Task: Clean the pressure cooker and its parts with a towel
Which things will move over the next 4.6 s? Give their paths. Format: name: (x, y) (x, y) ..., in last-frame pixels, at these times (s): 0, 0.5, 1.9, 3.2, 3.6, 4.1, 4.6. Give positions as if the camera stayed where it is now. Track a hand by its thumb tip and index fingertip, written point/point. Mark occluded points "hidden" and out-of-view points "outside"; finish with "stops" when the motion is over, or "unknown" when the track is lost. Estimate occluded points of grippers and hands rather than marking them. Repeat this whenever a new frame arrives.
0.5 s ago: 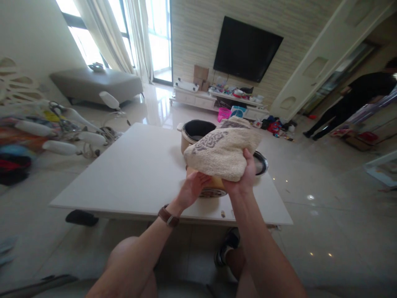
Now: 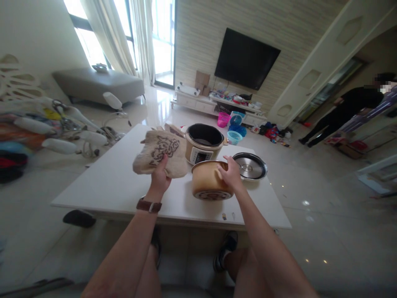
golden inner pot: (211, 180) (217, 184) (223, 189) (213, 178) (217, 180) (213, 178) (217, 179)
beige patterned towel: (161, 153) (208, 169) (213, 173) (188, 165) (203, 167) (187, 165) (197, 163)
left hand: (165, 153)/(169, 147) (212, 178)/(215, 169) (215, 183)/(214, 170) (191, 166)/(190, 164) (207, 175)/(203, 166) (191, 167)/(190, 165) (202, 169)/(199, 162)
right hand: (218, 165)/(222, 157) (223, 168)/(221, 170) (228, 167)/(226, 173) (229, 167)/(226, 172) (228, 166)/(225, 172) (230, 167)/(228, 174) (232, 167)/(229, 172)

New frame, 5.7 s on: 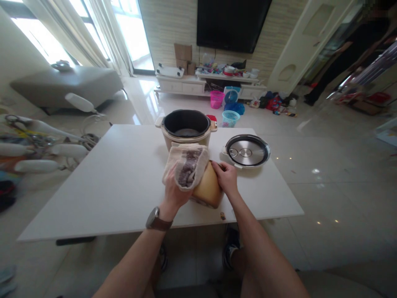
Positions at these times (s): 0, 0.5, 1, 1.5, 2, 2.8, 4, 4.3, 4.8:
beige patterned towel: (186, 166) (189, 161) (167, 166) (179, 161) (169, 165) (170, 169) (172, 165) (178, 165) (173, 164)
left hand: (196, 177)/(194, 170) (189, 170)/(185, 161) (173, 164)/(173, 162) (182, 167)/(178, 160) (175, 165)/(174, 161) (176, 166)/(176, 163) (178, 166)/(175, 163) (186, 170)/(179, 162) (179, 167)/(176, 162)
right hand: (213, 162)/(220, 174) (211, 164)/(217, 174) (218, 162)/(225, 173) (217, 161)/(224, 173) (223, 160)/(223, 166) (221, 160)/(229, 173) (223, 162)/(225, 170) (221, 162)/(230, 173) (221, 162)/(230, 173)

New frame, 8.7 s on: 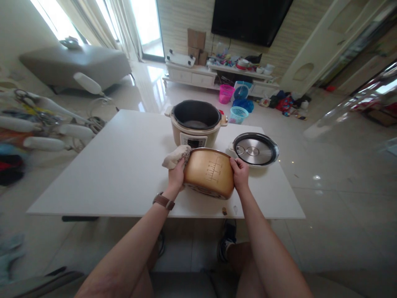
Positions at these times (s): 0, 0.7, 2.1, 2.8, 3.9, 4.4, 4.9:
right hand: (230, 157)/(235, 169) (232, 157)/(231, 165) (230, 158)/(228, 161) (228, 157)/(230, 167) (229, 157)/(227, 166) (228, 156)/(232, 169) (231, 157)/(234, 168)

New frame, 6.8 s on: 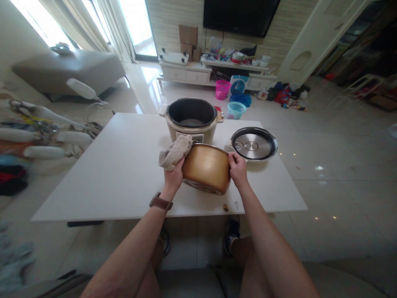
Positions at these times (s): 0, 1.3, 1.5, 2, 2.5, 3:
beige patterned towel: (176, 152) (186, 153) (187, 153) (172, 158) (186, 154) hidden

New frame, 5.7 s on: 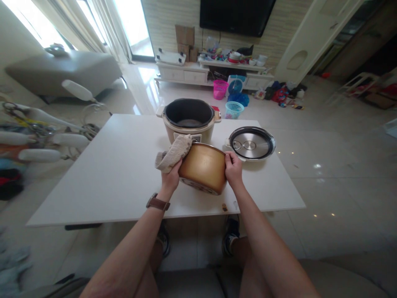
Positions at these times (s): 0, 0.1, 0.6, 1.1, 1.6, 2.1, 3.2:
right hand: (225, 152)/(224, 158) (224, 152)/(222, 157) (223, 153)/(230, 165) (225, 152)/(226, 162) (223, 152)/(230, 164) (227, 152)/(226, 161) (227, 153)/(226, 159)

